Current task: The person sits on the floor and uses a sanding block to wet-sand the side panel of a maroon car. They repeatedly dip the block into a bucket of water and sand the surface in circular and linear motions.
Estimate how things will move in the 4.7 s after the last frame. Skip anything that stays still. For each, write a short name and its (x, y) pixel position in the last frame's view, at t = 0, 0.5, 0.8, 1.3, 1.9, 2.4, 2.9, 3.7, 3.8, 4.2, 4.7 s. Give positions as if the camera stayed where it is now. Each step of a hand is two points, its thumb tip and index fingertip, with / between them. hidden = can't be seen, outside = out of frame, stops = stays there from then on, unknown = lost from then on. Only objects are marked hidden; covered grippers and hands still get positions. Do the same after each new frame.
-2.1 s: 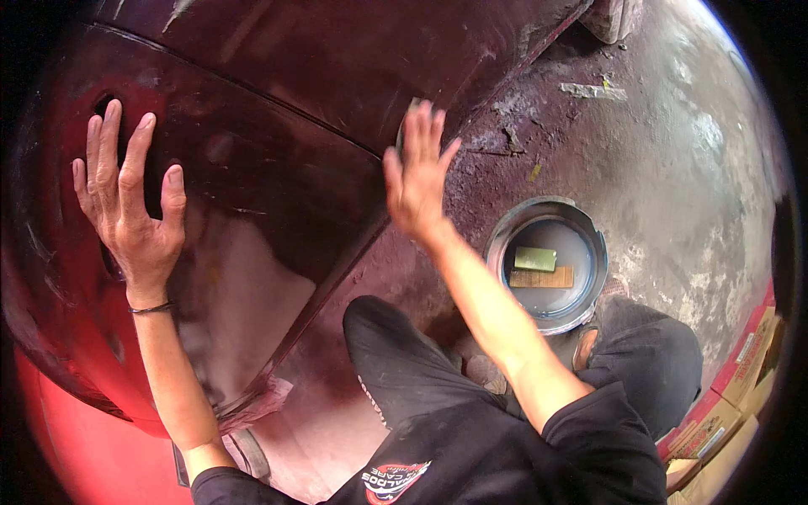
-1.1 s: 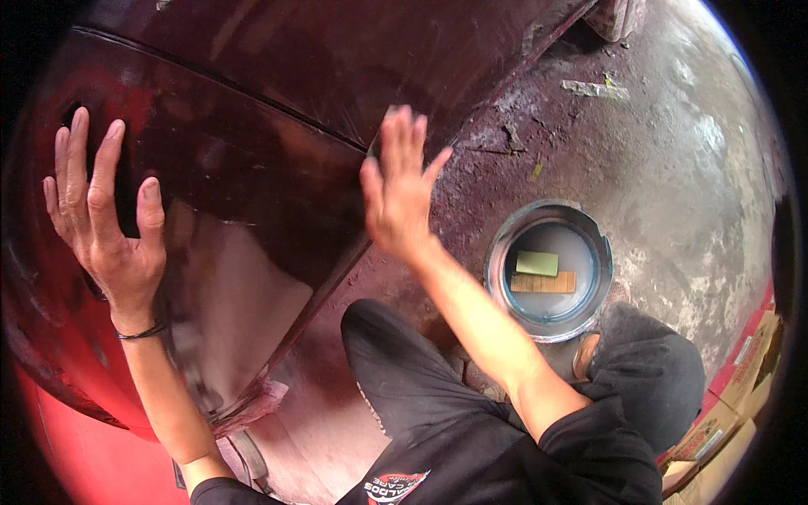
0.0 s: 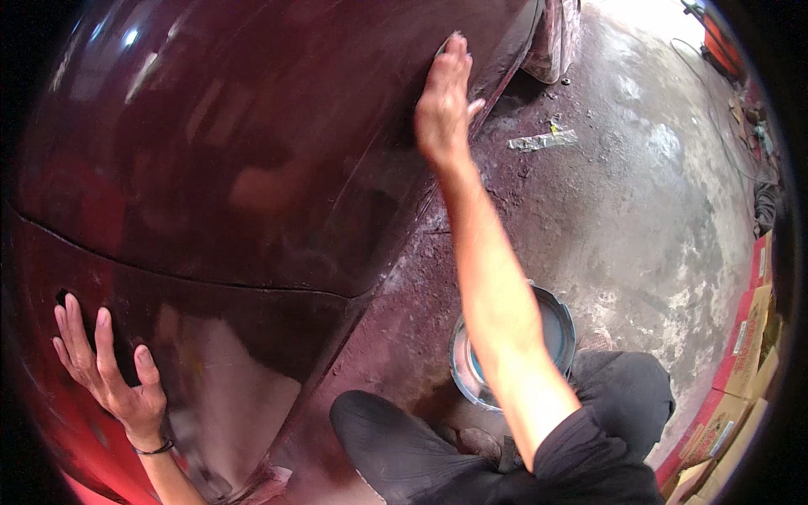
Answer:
sanding block wrapped in dark sandpaper: (444, 56) (445, 13) (341, 57) (401, 69) (466, 32) (397, 173) (520, 334) (521, 316) (524, 327) (507, 307) (515, 301)
left hand: (126, 344)/(97, 307) (128, 348)/(99, 310) (128, 352)/(101, 315) (127, 350)/(98, 313) (127, 350)/(99, 315) (146, 348)/(113, 311) (505, 341)/(505, 329) (519, 323)/(512, 305) (521, 325)/(518, 312) (498, 307)/(499, 305) (510, 316)/(509, 313)
right hand: (433, 68)/(456, 43) (428, 30)/(451, 6) (311, 121)/(327, 54) (379, 104)/(408, 58) (439, 53)/(464, 32) (417, 211)/(405, 175) (517, 330)/(515, 310) (518, 303)/(501, 305) (521, 309)/(507, 310) (534, 268)/(534, 282) (526, 283)/(518, 277)

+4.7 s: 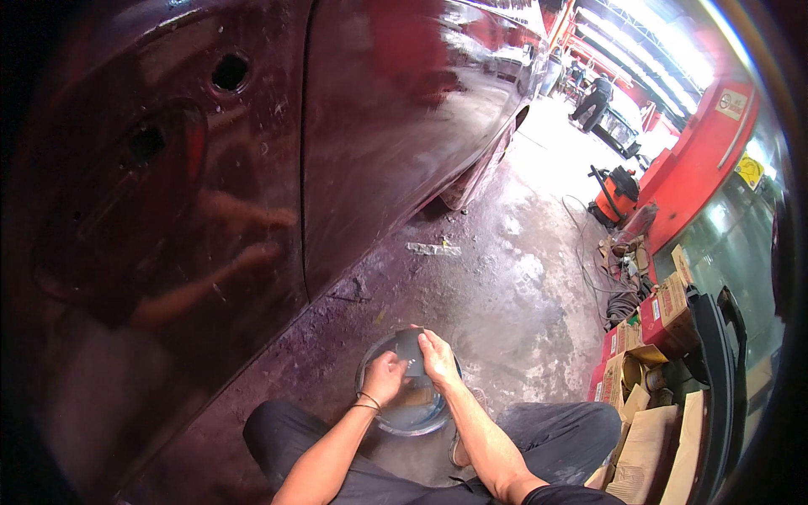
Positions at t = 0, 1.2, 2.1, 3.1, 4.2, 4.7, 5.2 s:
sanding block wrapped in dark sandpaper: (409, 351) (377, 44) (430, 32) (424, 31) (495, 78) (479, 106) (452, 154)
left hand: (404, 362)/(401, 362) (359, 361)/(348, 349) (358, 366)/(349, 351) (362, 364)/(354, 350) (367, 372)/(358, 358) (366, 373)/(357, 359) (372, 372)/(363, 357)
right hand: (421, 336)/(412, 334) (368, 57)/(371, 18) (436, 42)/(436, 12) (428, 53)/(428, 19) (485, 83)/(490, 66) (473, 111)/(481, 95) (484, 149)/(477, 143)

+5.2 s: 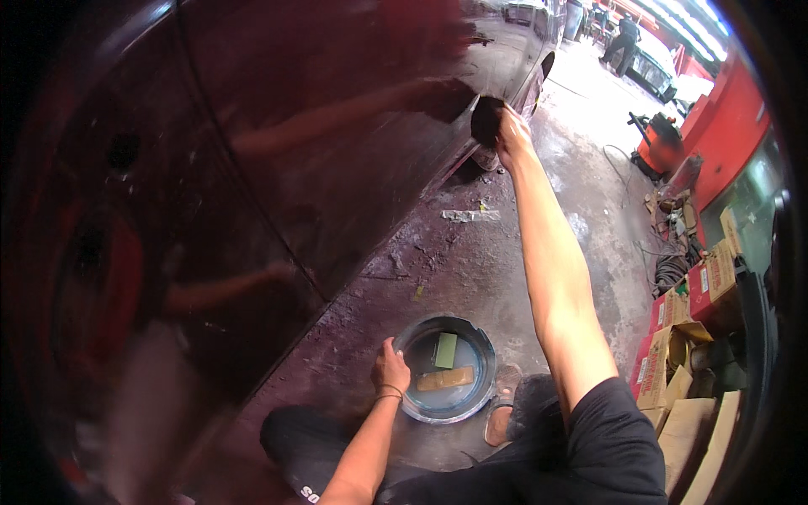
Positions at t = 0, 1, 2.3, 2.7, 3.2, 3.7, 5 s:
sanding block wrapped in dark sandpaper: (487, 120) (457, 375) (256, 33) (283, 6) outside (495, 24) (413, 112)
left hand: (422, 356)/(413, 341) (420, 346)/(412, 333) (418, 347)/(409, 335) (410, 349)/(402, 336) (413, 349)/(404, 336) (417, 352)/(409, 337) (395, 48)/(438, 35)
right hand: (522, 111)/(514, 105) (459, 382)/(459, 373) (254, 134)/(265, 41) (266, 63)/outside (420, 13)/outside (477, 27)/(487, 6) (403, 140)/(423, 108)

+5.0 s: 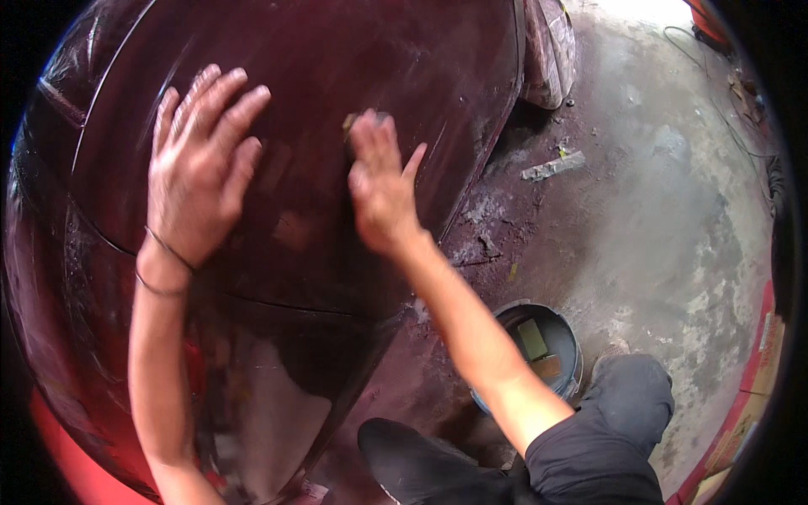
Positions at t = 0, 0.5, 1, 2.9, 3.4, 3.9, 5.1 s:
sanding block wrapped in dark sandpaper: (362, 133) (445, 78) (464, 89) (310, 261) (306, 276) (340, 216) (380, 137)
left hand: (249, 142)/(269, 97) (240, 120)/(262, 78) (250, 122)/(274, 80) unknown
right hand: (367, 164)/(371, 121) (431, 106)/(440, 78) (445, 115)/(462, 87) (315, 310)/(289, 276) (312, 322)/(283, 289) (330, 263)/(326, 215) (364, 172)/(377, 124)

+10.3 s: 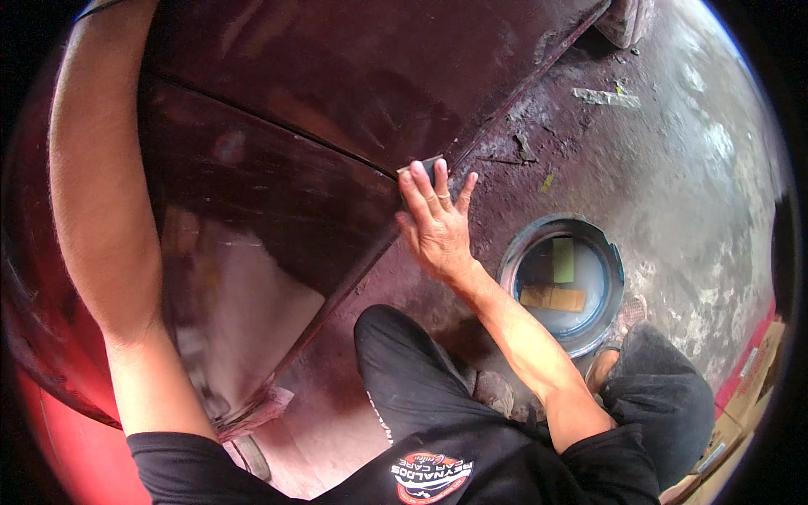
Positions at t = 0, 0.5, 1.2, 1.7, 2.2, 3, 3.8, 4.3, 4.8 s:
sanding block wrapped in dark sandpaper: (423, 181) (398, 163) (463, 66) (515, 3) outside (481, 33) (550, 276) (555, 261) outside
right hand: (394, 212)/(395, 168) (375, 202)/(375, 156) (433, 90)/(469, 49) (486, 23)/outside outside (443, 62)/(476, 20) (543, 287)/(540, 265) (561, 252)/(550, 240) (305, 52)/outside

